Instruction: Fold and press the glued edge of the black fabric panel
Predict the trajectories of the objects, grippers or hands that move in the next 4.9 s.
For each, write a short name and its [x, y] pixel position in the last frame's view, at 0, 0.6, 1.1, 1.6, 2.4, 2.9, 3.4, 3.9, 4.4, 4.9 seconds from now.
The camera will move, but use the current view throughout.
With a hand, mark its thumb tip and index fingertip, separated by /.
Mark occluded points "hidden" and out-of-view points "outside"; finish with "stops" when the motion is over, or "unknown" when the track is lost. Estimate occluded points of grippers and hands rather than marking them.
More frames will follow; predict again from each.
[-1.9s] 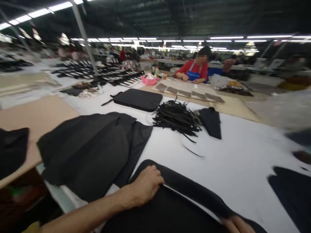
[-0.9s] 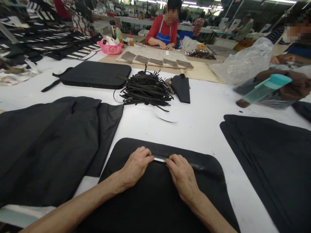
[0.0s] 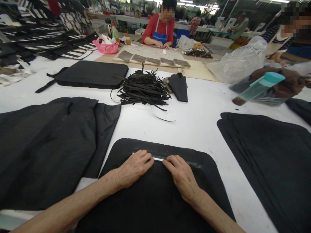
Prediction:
black fabric panel with slit: [156, 194] [157, 197] [162, 200] [157, 196] [148, 195] [151, 189] [150, 189] [152, 188] stops
left hand: [149, 166]/[154, 165] [144, 167]/[151, 165] [128, 163]/[138, 160] [124, 163]/[136, 158] [129, 154]/[135, 155] [130, 154]/[135, 156] [134, 151]/[135, 154] [134, 150]/[137, 151] stops
right hand: [167, 167]/[162, 164] [175, 173]/[169, 166] [204, 179]/[195, 171] [206, 181]/[194, 167] [152, 160]/[151, 162] [145, 156]/[141, 157] [144, 152]/[142, 153] [165, 155]/[161, 155] [179, 157]/[178, 161] [179, 155]/[179, 160]

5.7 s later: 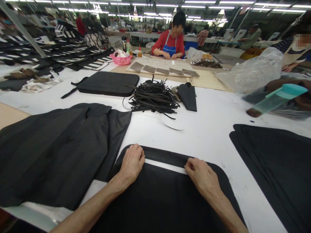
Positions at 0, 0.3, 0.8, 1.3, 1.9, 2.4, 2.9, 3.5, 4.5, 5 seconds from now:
black fabric panel with slit: [163, 199] [166, 202] [166, 201] [167, 203] [167, 204] [165, 202] [165, 199] [165, 197] [164, 196] [165, 199]
left hand: [141, 155]/[143, 157] [149, 162]/[150, 165] [148, 173]/[159, 163] [152, 170]/[168, 163] [151, 166]/[157, 160] [165, 174]/[176, 167] [165, 172]/[176, 166] [168, 175]/[177, 167] [182, 175]/[198, 170] [178, 172]/[191, 167]
right hand: [190, 166]/[190, 171] [191, 165]/[190, 171] [193, 166]/[189, 170] [192, 166]/[189, 170] [192, 166]/[189, 170] [193, 168]/[191, 171] [200, 172]/[199, 172] [205, 172]/[204, 175] [213, 171]/[215, 171] [206, 172]/[211, 175]

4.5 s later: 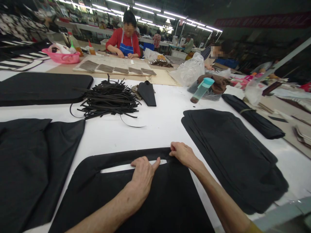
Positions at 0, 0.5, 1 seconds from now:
black fabric panel with slit: [131, 197] [132, 200] [130, 206]
left hand: [146, 169]/[160, 158] [142, 168]/[153, 158] [125, 187]/[136, 175]

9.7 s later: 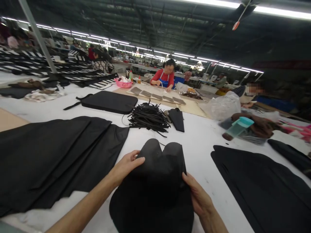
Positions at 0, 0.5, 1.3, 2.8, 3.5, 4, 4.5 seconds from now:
black fabric panel with slit: [155, 191] [152, 190] [152, 189] [163, 213] outside outside [158, 228]
left hand: [145, 158]/[146, 154] [150, 151]/[154, 154] [141, 160]/[141, 169] [143, 183]/[146, 172] outside/[140, 211] outside [134, 191]/[140, 189]
right hand: [181, 173]/[173, 168] [175, 166]/[180, 158] [179, 162]/[179, 172] [210, 203]/[215, 212] outside unknown

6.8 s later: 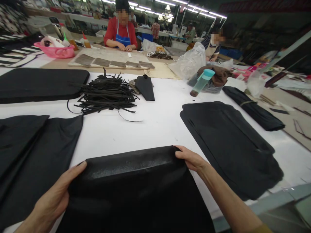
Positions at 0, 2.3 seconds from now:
black fabric panel with slit: [136, 197] [139, 191]
left hand: [90, 168]/[90, 164] [91, 161]/[92, 159]

